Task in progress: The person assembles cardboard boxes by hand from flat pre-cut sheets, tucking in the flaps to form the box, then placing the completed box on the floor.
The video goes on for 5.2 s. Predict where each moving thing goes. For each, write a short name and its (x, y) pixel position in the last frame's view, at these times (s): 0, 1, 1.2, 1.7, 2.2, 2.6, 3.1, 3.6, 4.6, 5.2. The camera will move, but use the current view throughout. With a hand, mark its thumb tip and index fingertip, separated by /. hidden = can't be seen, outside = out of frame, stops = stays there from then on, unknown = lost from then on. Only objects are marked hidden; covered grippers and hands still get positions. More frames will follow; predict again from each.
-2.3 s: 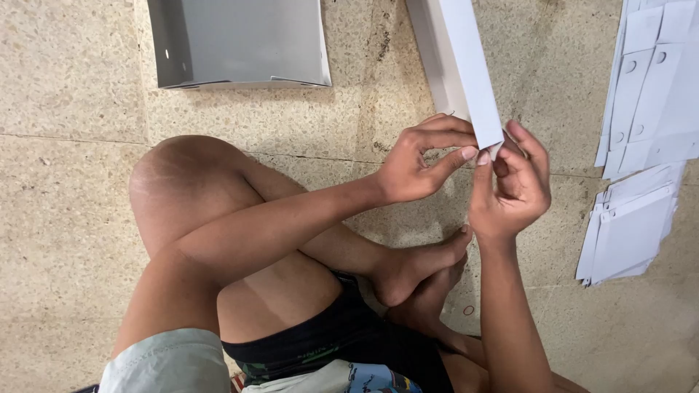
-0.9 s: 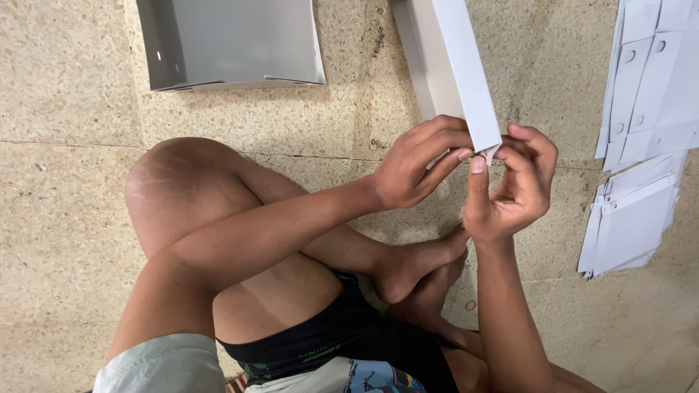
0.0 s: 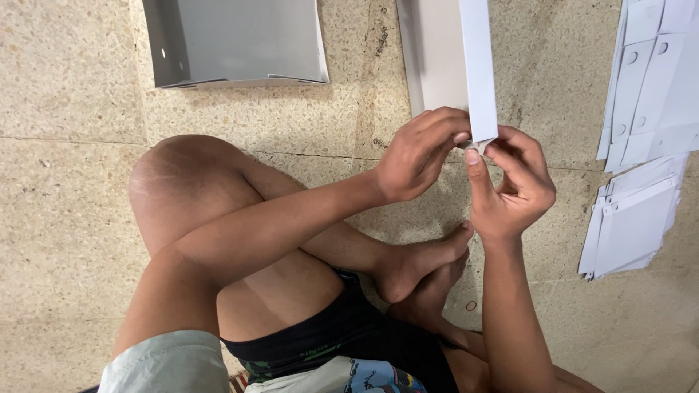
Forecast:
shallow white cardboard box lid: (446, 55) (426, 55) (424, 55) (420, 55) (417, 58) (448, 61) (458, 66) (447, 59) (450, 97) (428, 180)
left hand: (464, 132)/(484, 130) (468, 141)/(478, 135) (470, 139)/(480, 134) (469, 138)/(478, 132) (465, 132)/(470, 132) (470, 149)/(481, 150) (468, 157)/(476, 160) (464, 161)/(473, 157) (364, 148)/(376, 142) (394, 248)/(408, 237)
right hand: (472, 150)/(479, 149) (474, 150)/(489, 150) (474, 149)/(489, 151) (472, 146)/(489, 150) (464, 148)/(485, 142) (487, 153)/(513, 131) (480, 168)/(520, 118) (485, 165)/(524, 111) (466, 174)/(472, 154) (545, 235)/(555, 200)

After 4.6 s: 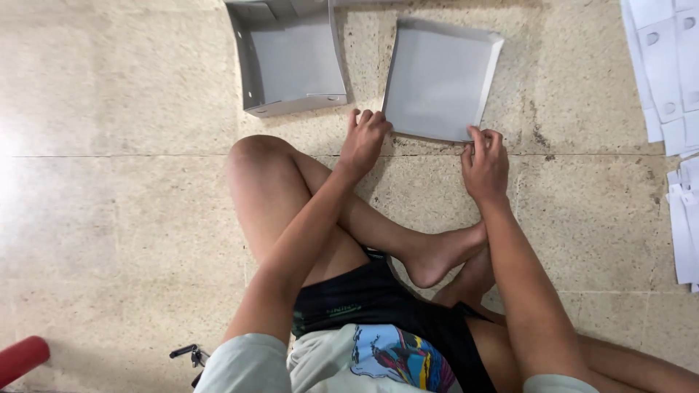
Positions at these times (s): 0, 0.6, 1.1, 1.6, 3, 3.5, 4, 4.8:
shallow white cardboard box lid: (440, 82) (420, 143) (450, 126) (423, 112) (412, 119) (414, 117) (411, 117) (406, 117)
left hand: (378, 133)/(387, 127) (402, 211)/(413, 200) (446, 192)/(448, 172) (445, 185)/(440, 157) (447, 187)/(441, 172) (439, 180)/(442, 171) stops
right hand: (468, 147)/(469, 127) (526, 174)/(533, 143) (455, 174)/(477, 153) (450, 171)/(454, 144) (457, 180)/(453, 177) (457, 176)/(454, 176) (455, 176)/(454, 173) (454, 179)/(459, 172)

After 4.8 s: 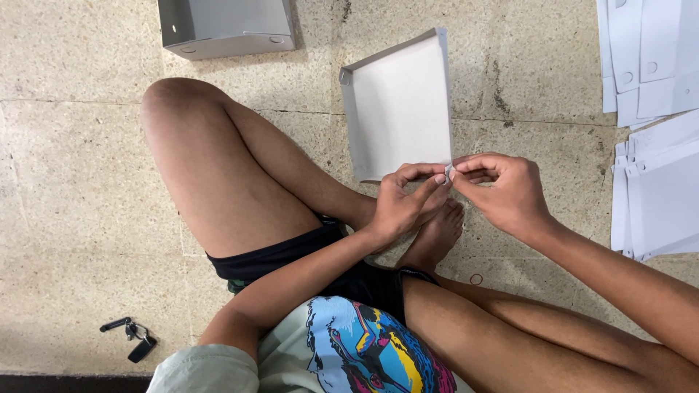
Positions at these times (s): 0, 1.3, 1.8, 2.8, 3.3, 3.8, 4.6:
shallow white cardboard box lid: (399, 109) (390, 116) (389, 115) (401, 115) (446, 143) (451, 137) (421, 141)
left hand: (444, 180)/(445, 169) (439, 177)/(441, 162) (437, 178)/(439, 160) (443, 189)/(439, 184) (446, 211)/(439, 210) (432, 208)/(416, 199) (374, 170)/(364, 173)
right hand: (454, 180)/(460, 171) (450, 185)/(448, 172) (454, 184)/(451, 163) (447, 193)/(458, 145) (477, 156)/(496, 118) (528, 130)/(535, 116) (473, 174)/(485, 170)

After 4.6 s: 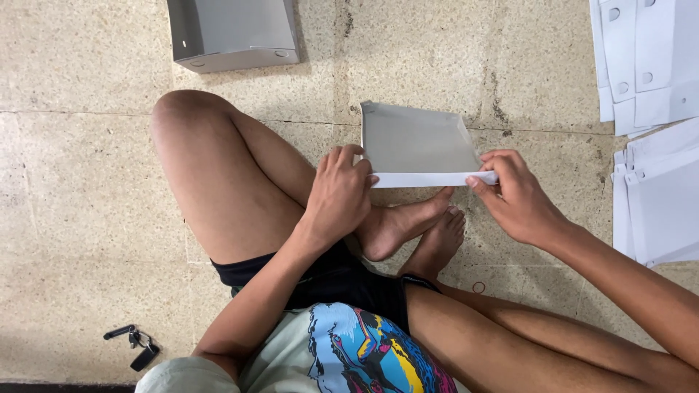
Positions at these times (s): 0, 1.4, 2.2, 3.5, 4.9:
shallow white cardboard box lid: (422, 146) (419, 133) (425, 134) (451, 117) (415, 124)
left hand: (375, 176)/(365, 178) (372, 177)/(364, 178) (374, 171)/(368, 150) (458, 215)/(459, 185) (445, 201)/(444, 189)
right hand: (474, 179)/(487, 174) (473, 182)/(473, 176) (484, 170)/(484, 153) (494, 161)/(523, 125) (460, 196)/(459, 191)

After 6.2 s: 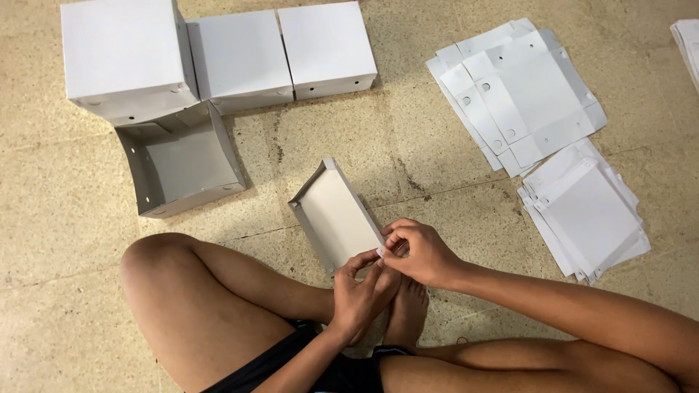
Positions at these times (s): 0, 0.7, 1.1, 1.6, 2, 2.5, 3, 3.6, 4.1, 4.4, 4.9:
shallow white cardboard box lid: (336, 216) (337, 217) (337, 215) (333, 214) (331, 217) (332, 215) (331, 214) (325, 214) stops
left hand: (380, 266)/(381, 256) (383, 265)/(384, 258) (381, 264)/(383, 256) (379, 261)/(381, 253) (379, 261)/(382, 255) (382, 263)/(381, 252) (372, 259)/(378, 249) stops

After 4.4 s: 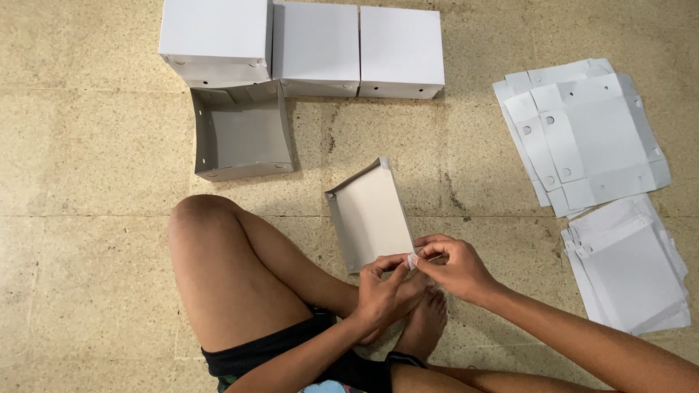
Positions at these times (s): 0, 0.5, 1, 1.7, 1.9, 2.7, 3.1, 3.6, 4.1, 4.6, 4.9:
shallow white cardboard box lid: (369, 216) (370, 216) (368, 218) (367, 225) (370, 225) (361, 223) (361, 224) (367, 228) (371, 231) (380, 231) (391, 187)
left hand: (410, 266)/(413, 261) (409, 268)/(411, 261) (405, 268)/(409, 261) (406, 273)/(410, 264) (414, 276)/(412, 266) (403, 272)/(405, 265) (399, 270)/(403, 257) (399, 274)/(405, 255) (408, 283)/(408, 261) (407, 280)/(413, 266) (390, 242)/(403, 231)
right hand: (416, 266)/(420, 269) (417, 266)/(421, 266) (414, 269)/(414, 263) (415, 269)/(418, 271) (417, 269)/(421, 273) (409, 276)/(412, 277) (414, 284)/(410, 273) (416, 279)/(407, 274) (422, 291)/(426, 246) (424, 297)/(416, 300) (392, 255)/(396, 253)

